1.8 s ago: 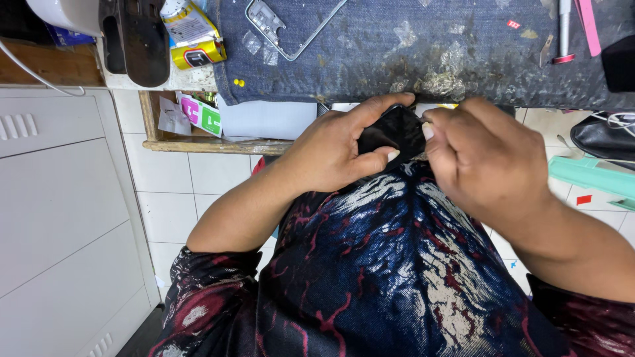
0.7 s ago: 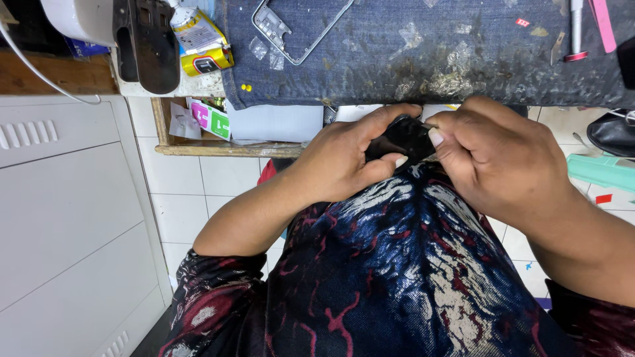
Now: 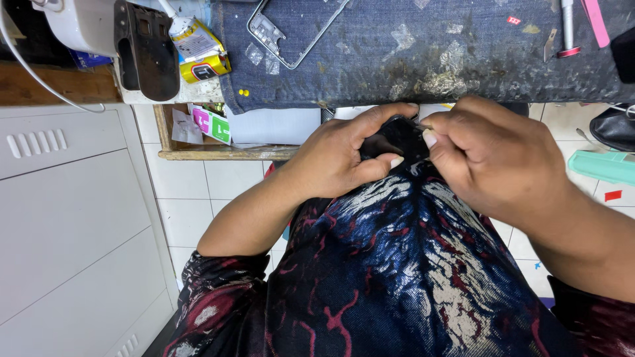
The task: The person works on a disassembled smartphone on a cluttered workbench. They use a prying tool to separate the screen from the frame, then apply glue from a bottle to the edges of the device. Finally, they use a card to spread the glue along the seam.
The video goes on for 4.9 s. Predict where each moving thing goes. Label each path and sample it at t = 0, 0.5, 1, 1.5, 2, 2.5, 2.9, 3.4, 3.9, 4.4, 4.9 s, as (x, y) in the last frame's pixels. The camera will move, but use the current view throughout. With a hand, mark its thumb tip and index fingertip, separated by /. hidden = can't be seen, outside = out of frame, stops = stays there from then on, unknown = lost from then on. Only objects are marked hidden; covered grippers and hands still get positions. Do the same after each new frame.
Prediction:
black smartphone: (396, 142) (443, 37) (436, 25) (451, 22) (444, 16) (430, 9) (430, 5) (441, 12) (392, 140) (398, 135) (441, 17)
flat metal prying tool: (424, 127) (487, 23) (482, 25) (478, 27) hidden hidden hidden hidden hidden hidden (532, 5)
left hand: (398, 162)/(409, 106) (449, 61)/outside (458, 46)/outside (465, 48)/(461, 0) (455, 36)/outside (448, 29)/outside (450, 23)/outside (450, 34)/(422, 6) (402, 170)/(381, 141) (410, 158)/(387, 135) (461, 33)/outside
right hand: (428, 134)/(428, 121) (501, 40)/(507, 20) (496, 14)/outside (500, 11)/outside (505, 1)/outside outside outside (500, 15)/outside (438, 182)/(442, 174) (434, 175)/(444, 168) (549, 26)/outside

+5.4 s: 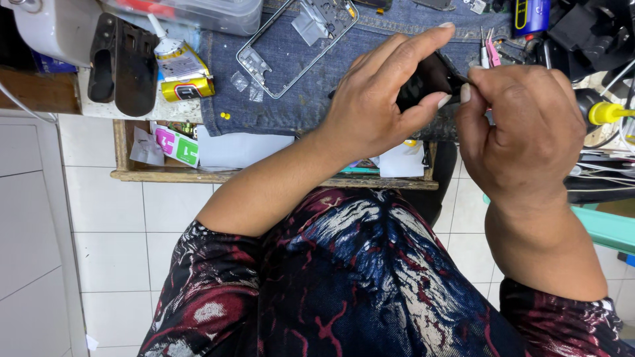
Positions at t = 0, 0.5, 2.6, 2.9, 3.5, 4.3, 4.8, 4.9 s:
black smartphone: (427, 83) (438, 79) (401, 88) (433, 67) (454, 48) (452, 44) (453, 37) (456, 36)
flat metal prying tool: (461, 79) hidden (511, 77) stops
white printed Full Glass card: hidden hidden hidden (610, 113) (616, 18) (585, 54) (595, 9) outside
left hand: (442, 101)/(446, 29) (451, 95)/(456, 25) (410, 96)/(391, 30) (439, 83)/(436, 3) (459, 71)/outside (459, 68)/outside (457, 64)/outside (459, 64)/outside
right hand: (483, 100)/(478, 91) (489, 95)/(485, 86) outside (520, 61)/(528, 51) (504, 33)/(524, 25) (495, 30)/(517, 24) (494, 16)/(519, 9) (495, 20)/(520, 8)

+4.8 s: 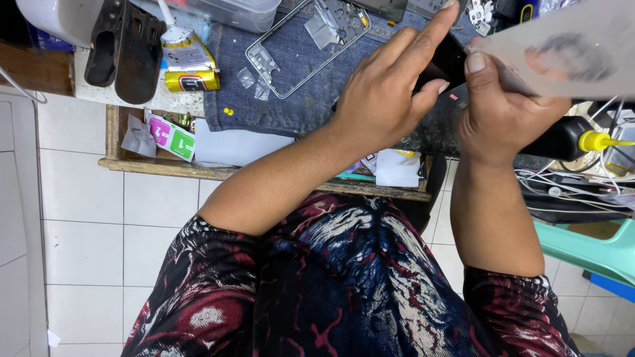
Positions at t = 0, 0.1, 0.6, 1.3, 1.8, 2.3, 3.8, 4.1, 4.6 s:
black smartphone: (440, 65) (442, 65) (444, 64) (411, 92) (388, 175) (389, 174) (386, 181) stops
white printed Full Glass card: (561, 55) (565, 47) (567, 45) outside (492, 122) (466, 167) (485, 168) (478, 178) (465, 196)
left hand: (442, 89)/(447, 4) (444, 89)/(448, 3) (444, 90)/(453, 1) (430, 82)/(422, 55) (394, 169)/(392, 130) (396, 175)/(393, 129) (396, 179)/(394, 137) stops
right hand: (477, 50)/(499, 47) (478, 53)/(499, 46) (476, 44)/(491, 39) (474, 53)/(498, 27) (421, 149)/(423, 146) (416, 152)/(421, 150) (427, 156)/(425, 151) (423, 156)/(424, 151) (420, 155)/(422, 150)

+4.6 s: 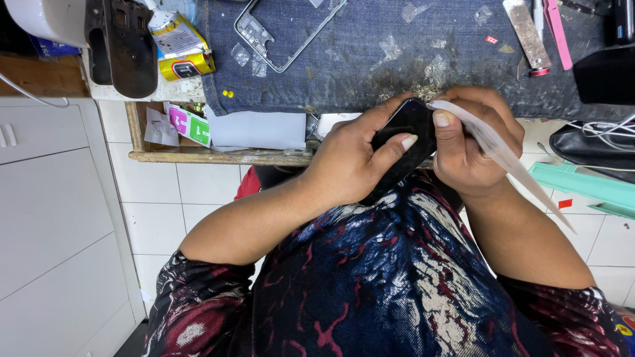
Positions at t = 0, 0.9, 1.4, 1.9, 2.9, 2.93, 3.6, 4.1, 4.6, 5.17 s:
black smartphone: (399, 147) (396, 147) (393, 146) (394, 148) (385, 149) (385, 149) (379, 147) (378, 148) (370, 141) (375, 149)
white printed Full Glass card: (499, 154) (491, 155) (480, 167) (476, 170) (500, 118) (502, 115) (451, 122) (429, 128) (427, 57) (432, 11)
left hand: (411, 140)/(409, 92) (407, 139)/(405, 95) (404, 137)/(404, 94) (404, 138)/(404, 96) (395, 142)/(393, 92) (395, 142)/(393, 92) (390, 140)/(385, 92) (388, 141)/(384, 96) (383, 125)/(386, 87) (380, 136)/(382, 96)
right hand: (438, 108)/(443, 101) (436, 112)/(439, 106) (430, 108)/(437, 105) (428, 107)/(437, 107) (426, 114)/(427, 112) (426, 114)/(426, 113) (417, 106)/(416, 104) (406, 103)/(409, 106) (406, 84)/(410, 71) (413, 88)/(403, 82)

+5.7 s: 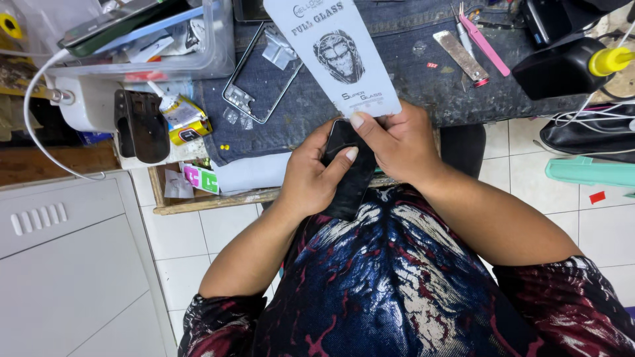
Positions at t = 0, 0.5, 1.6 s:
black smartphone: (348, 169) (345, 157) (311, 132)
white printed Full Glass card: (335, 52) (328, 29) hidden
left hand: (355, 152)/(350, 119) (348, 144)/(343, 113) (306, 121)/(295, 101)
right hand: (359, 116)/(351, 102) (360, 113)/(351, 101) outside

